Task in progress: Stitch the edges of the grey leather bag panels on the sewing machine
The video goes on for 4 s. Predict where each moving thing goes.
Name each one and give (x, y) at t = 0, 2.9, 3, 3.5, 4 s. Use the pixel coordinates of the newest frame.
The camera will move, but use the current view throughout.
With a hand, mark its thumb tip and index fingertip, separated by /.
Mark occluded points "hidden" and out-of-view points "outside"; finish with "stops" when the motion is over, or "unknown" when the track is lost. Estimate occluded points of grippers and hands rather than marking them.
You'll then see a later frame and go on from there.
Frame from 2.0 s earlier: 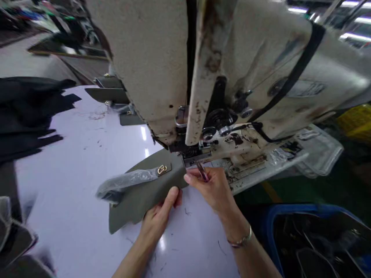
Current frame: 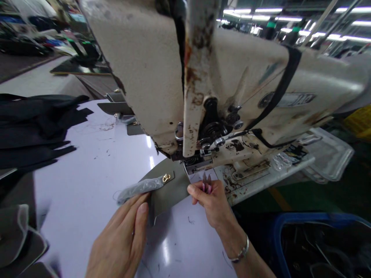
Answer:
grey leather bag panel with plastic-wrapped handle: (159, 192) (128, 179) (126, 179) (128, 192) (129, 204)
pink thread snips: (206, 185) (191, 179) (188, 181) (187, 179) (186, 177)
right hand: (188, 188)/(194, 204) (177, 168)/(171, 182) (175, 167)/(168, 181) unknown

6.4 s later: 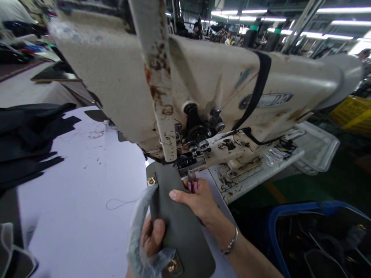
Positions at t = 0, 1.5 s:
grey leather bag panel with plastic-wrapped handle: (177, 220) (176, 209)
pink thread snips: (192, 183) (205, 192)
right hand: (169, 193)/(173, 193) (184, 205)/(188, 203)

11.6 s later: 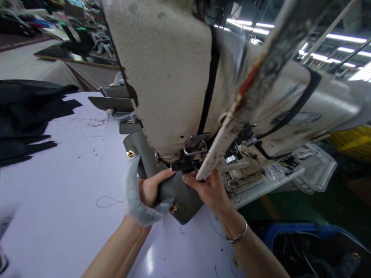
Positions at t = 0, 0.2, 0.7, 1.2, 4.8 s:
grey leather bag panel with plastic-wrapped handle: (162, 179) (165, 180) (165, 177) (164, 171) (124, 200)
pink thread snips: (203, 178) (202, 179) (200, 179) (198, 184) (196, 185)
left hand: (176, 167)/(165, 157) (175, 167)/(170, 160) (174, 163)/(173, 158) (168, 153)/(169, 148) unknown
right hand: (184, 177)/(187, 182) (183, 177)/(185, 185) (181, 181)/(183, 186) (180, 181)/(182, 190) (180, 179)/(183, 193)

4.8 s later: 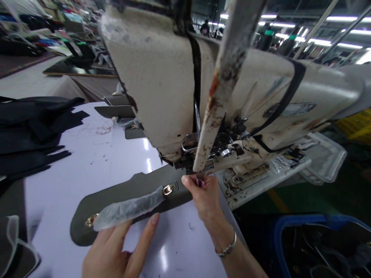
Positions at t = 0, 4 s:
grey leather bag panel with plastic-wrapped handle: (133, 199) (172, 219)
right hand: (184, 177)/(188, 190) (180, 174)/(181, 184)

